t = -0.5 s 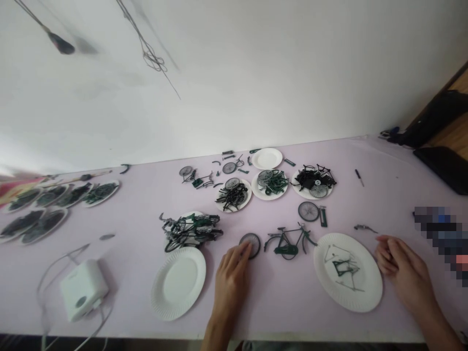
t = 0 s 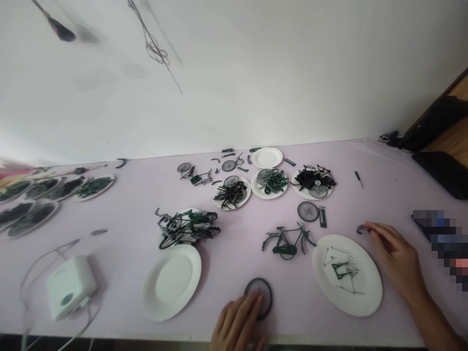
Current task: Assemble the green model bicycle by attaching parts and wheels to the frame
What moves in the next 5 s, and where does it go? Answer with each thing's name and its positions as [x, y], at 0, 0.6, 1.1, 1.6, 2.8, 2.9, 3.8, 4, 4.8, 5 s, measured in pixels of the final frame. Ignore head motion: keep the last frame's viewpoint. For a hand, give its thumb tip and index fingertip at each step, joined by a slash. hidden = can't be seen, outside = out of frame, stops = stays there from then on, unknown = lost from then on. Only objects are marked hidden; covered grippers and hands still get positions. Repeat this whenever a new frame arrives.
black spoked model wheel: [258, 297] [266, 298] [270, 230] [280, 246] [283, 240] [284, 240] [281, 237] [282, 237] [283, 242] [283, 243]
green model bicycle frame: [288, 243] [287, 244] [296, 229] [296, 227] [295, 231] stops
left hand: [257, 327]/[260, 301] [253, 319]/[269, 301] [268, 231]/[270, 228] [275, 248]/[283, 247] [276, 242]/[284, 244] [277, 242]/[285, 245] [278, 239]/[282, 236] [276, 237]/[281, 238] [279, 245]/[284, 245] [279, 245]/[285, 246]
right hand: [372, 232]/[364, 224] [296, 258]/[283, 247] [298, 241]/[294, 231] [298, 235]/[296, 227] [294, 241]/[293, 231] [293, 241]/[293, 232] [292, 240]/[291, 229] [292, 241]/[291, 229] [292, 241]/[290, 233] [292, 241]/[290, 234]

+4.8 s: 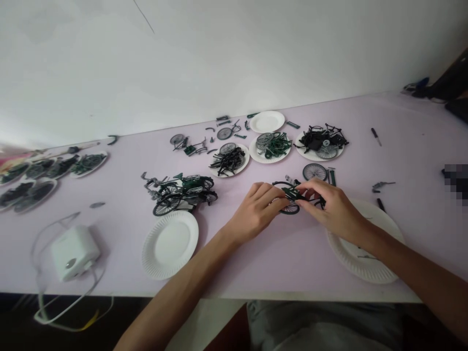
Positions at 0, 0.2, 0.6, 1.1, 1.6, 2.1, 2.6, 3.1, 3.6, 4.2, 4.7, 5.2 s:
black spoked model wheel: [288, 201] [288, 202] [291, 206] [289, 204] [286, 201] [288, 205] [291, 208] [287, 206] [287, 202] [286, 198] [274, 190] [292, 204]
green model bicycle frame: [299, 194] [299, 194] [300, 196] [299, 199] [299, 200] [298, 200] [302, 199] [299, 198] [300, 196] [300, 195] [294, 181] [308, 186]
left hand: [283, 204]/[289, 204] [283, 204]/[290, 205] [284, 207]/[290, 208] [282, 206]/[287, 206] [283, 205]/[283, 206] [288, 210]/[283, 208] [286, 211]/[284, 213] [282, 204]/[283, 204] [280, 202]/[287, 200] [278, 201]/[285, 201] [273, 193]/[276, 186] [282, 201]/[299, 195]
right hand: [298, 200]/[296, 193] [299, 201]/[296, 194] [298, 203]/[295, 196] [298, 207]/[294, 197] [298, 206]/[293, 199] [297, 206]/[293, 198] [300, 205]/[295, 193] [300, 203]/[295, 194] [297, 203]/[293, 195] [299, 201]/[295, 193] [312, 187]/[309, 182] [302, 189]/[292, 200]

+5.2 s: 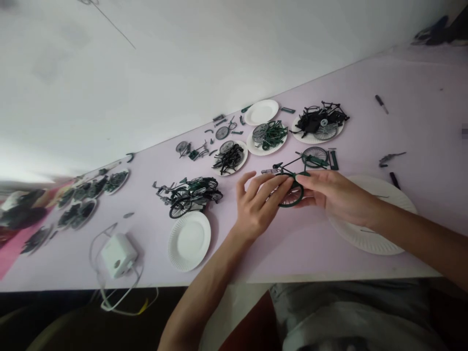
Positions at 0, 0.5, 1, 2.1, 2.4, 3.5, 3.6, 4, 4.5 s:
black spoked model wheel: [288, 191] [285, 183] [287, 183] [287, 187] [290, 183] [291, 181] [296, 171] [333, 124] [347, 115]
green model bicycle frame: [302, 171] [302, 167] [304, 168] [303, 172] [308, 168] [310, 166] [320, 152] [369, 102] [387, 92]
left hand: [279, 190]/[293, 181] [300, 201]/[279, 166] [299, 201]/[287, 172] [294, 192]/[284, 181] [293, 192]/[284, 186] [287, 186]/[277, 188] [286, 188]/[278, 183] [328, 211]/[330, 215] [368, 199]/[361, 206]
right hand: [294, 174]/[287, 187] [296, 173]/[288, 174] [291, 183]/[294, 173] [288, 192]/[293, 185] [292, 187]/[300, 180] [294, 178]/[301, 178] [302, 169]/[307, 168] [340, 124]/[353, 120] [357, 122]/[363, 113]

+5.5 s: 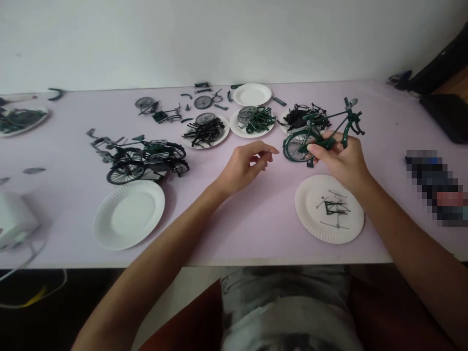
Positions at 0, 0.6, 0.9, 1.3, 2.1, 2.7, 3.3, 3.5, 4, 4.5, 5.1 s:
black spoked model wheel: [300, 146] [297, 151] [300, 149] [296, 152] stops
green model bicycle frame: [326, 133] [322, 137] [326, 135] [322, 137] [319, 141] [319, 140] [318, 140] [317, 142] stops
left hand: [269, 155]/[280, 154] [277, 160]/[282, 159] [280, 161]/[279, 163] [280, 162]/[275, 158] [280, 161]/[270, 165] [279, 161]/[271, 165] [280, 158]/[270, 164] [280, 159]/[270, 164] [280, 159]/[275, 155] [274, 156]/[272, 148] [277, 167]/[285, 159]
right hand: [307, 148]/[313, 144] [303, 152]/[306, 147] [305, 150]/[311, 146] [302, 154]/[307, 149] [300, 156]/[307, 150] [300, 155]/[307, 152] [299, 155]/[305, 152] [299, 156]/[304, 154] [297, 158]/[304, 154] [300, 153]/[305, 153] [298, 153]/[303, 154]

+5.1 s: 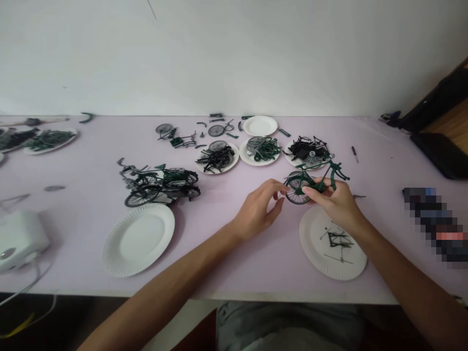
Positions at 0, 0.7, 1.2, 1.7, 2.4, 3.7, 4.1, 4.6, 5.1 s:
black spoked model wheel: [298, 189] [295, 194] [294, 196] [294, 196] [292, 198] stops
green model bicycle frame: [317, 179] [314, 184] [313, 185] [313, 184] [311, 185] stops
left hand: [283, 200]/[290, 193] [287, 203]/[286, 203] [285, 200]/[287, 200] [287, 200]/[281, 186] [291, 200]/[279, 200] [285, 198]/[284, 196] [284, 198]/[282, 198] stops
right hand: [301, 188]/[305, 187] [298, 192]/[304, 193] [297, 193]/[301, 193] [297, 193]/[302, 194] [296, 195]/[301, 194] [296, 193]/[302, 195] stops

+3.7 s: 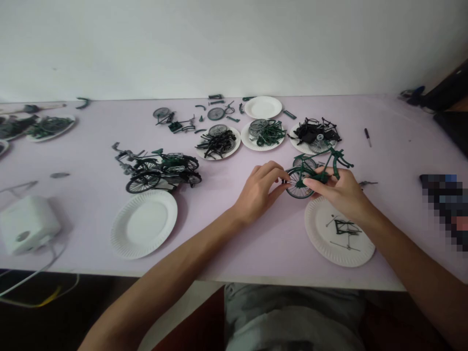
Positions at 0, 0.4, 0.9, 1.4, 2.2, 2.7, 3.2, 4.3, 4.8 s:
left hand: [290, 184]/[289, 181] [289, 184]/[288, 184] [290, 185]/[289, 187] [289, 186]/[289, 187] stops

